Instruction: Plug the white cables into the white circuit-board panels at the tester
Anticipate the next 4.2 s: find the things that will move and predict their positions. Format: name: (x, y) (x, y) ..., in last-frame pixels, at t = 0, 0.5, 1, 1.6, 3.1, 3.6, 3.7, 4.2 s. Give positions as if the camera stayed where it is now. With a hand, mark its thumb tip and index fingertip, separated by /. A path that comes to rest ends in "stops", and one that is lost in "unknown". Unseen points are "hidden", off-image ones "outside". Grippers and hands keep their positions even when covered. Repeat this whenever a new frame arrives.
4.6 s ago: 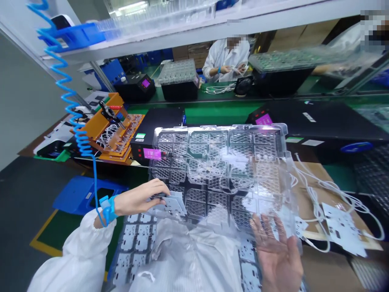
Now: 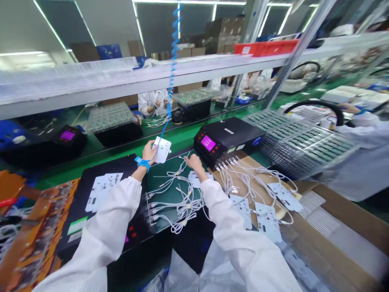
white circuit-board panel: (162, 150) (154, 154) (156, 153) (157, 153) hidden (164, 153) stops
white cable: (180, 169) (170, 157) (171, 157) (172, 158) hidden hidden hidden hidden
left hand: (157, 147)/(156, 143) (151, 150)/(150, 147) stops
right hand: (184, 159)/(188, 160) (171, 155)/(170, 156) (170, 154)/(169, 157) (170, 155)/(169, 157) (166, 155)/(163, 157) (165, 154)/(163, 153) stops

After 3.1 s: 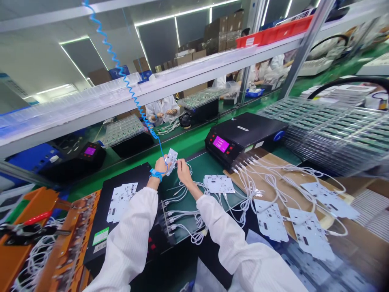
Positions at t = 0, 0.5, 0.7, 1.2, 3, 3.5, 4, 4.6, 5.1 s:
white circuit-board panel: hidden (176, 159) (176, 158) (176, 159) hidden (171, 173) (174, 175) stops
white cable: hidden hidden hidden hidden hidden hidden (181, 181) (187, 165) (187, 165)

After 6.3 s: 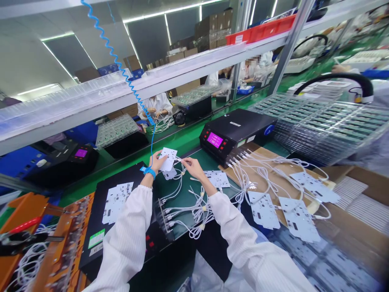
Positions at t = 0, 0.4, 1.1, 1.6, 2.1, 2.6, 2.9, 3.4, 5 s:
left hand: (168, 156)/(163, 150) (171, 157)/(164, 152) (170, 155)/(170, 155) (171, 155)/(171, 156) stops
right hand: (181, 161)/(180, 161) (181, 160)/(179, 162) (177, 156)/(173, 156) (174, 154)/(171, 154) (184, 168)/(182, 167) (180, 160)/(179, 161) (178, 158)/(177, 157) (174, 156)/(173, 155) (176, 155)/(174, 154)

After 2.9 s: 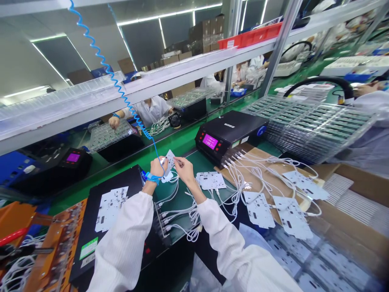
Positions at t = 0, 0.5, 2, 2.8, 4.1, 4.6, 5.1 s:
white circuit-board panel: (169, 161) (170, 160) (169, 162) (159, 174) hidden hidden hidden
white circuit-board panel: (114, 206) (114, 206) (114, 206) (114, 205) (171, 167) (172, 168) (177, 170)
left hand: (167, 159)/(167, 161) (168, 159)/(169, 160) (166, 162)/(168, 161) (117, 204)/(102, 215) (180, 165)/(176, 165) (178, 167)/(170, 159) (183, 171)/(176, 158)
right hand: (174, 161)/(173, 159) (170, 159)/(169, 158) (172, 158)/(170, 157) (158, 180)/(157, 178) (196, 183)/(195, 182) (194, 187)/(191, 185) (194, 180)/(195, 181)

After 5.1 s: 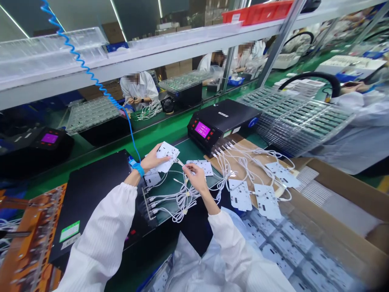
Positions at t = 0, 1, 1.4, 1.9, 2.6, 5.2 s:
white circuit-board panel: (167, 157) (167, 156) (168, 158) (170, 160) (169, 163) (172, 172)
white cable: (184, 167) (184, 167) (184, 168) (184, 169) (183, 170) (174, 169)
left hand: (172, 157)/(166, 144) (173, 156)/(166, 142) (173, 156)/(168, 144) (175, 160)/(171, 155) (175, 162)/(172, 158) (170, 170)/(168, 169)
right hand: (183, 167)/(184, 168) (183, 164)/(182, 172) (184, 168)/(183, 175) (184, 168)/(181, 173) (183, 168)/(180, 172) (171, 166)/(168, 166)

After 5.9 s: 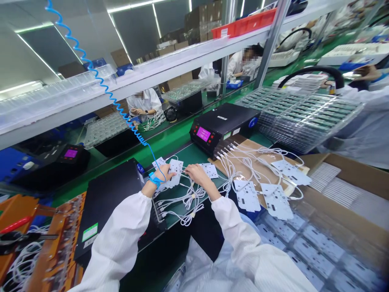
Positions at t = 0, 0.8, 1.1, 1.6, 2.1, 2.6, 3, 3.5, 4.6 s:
white circuit-board panel: (174, 173) (177, 182) stops
white circuit-board panel: hidden (162, 164) (162, 164) (177, 168) (181, 171) (181, 170) (182, 170) (180, 171) (177, 166)
white cable: hidden (193, 188) (192, 192) (195, 196) (194, 189) (197, 181) (196, 182) (194, 182) (194, 178)
left hand: (175, 174)/(171, 172) (160, 169)/(160, 166) (162, 169)/(162, 167) (176, 169)/(176, 169) (181, 173)/(180, 159) (182, 171)/(182, 161) (181, 172)/(182, 162) (182, 176)/(183, 164) (180, 170)/(178, 161)
right hand: (186, 172)/(185, 175) (193, 181)/(194, 182) (195, 191)/(192, 189) (195, 194)/(195, 194) (193, 189)/(193, 189) (198, 179)/(198, 183) (196, 180)/(196, 185) (194, 182)/(193, 186) (196, 173)/(193, 189)

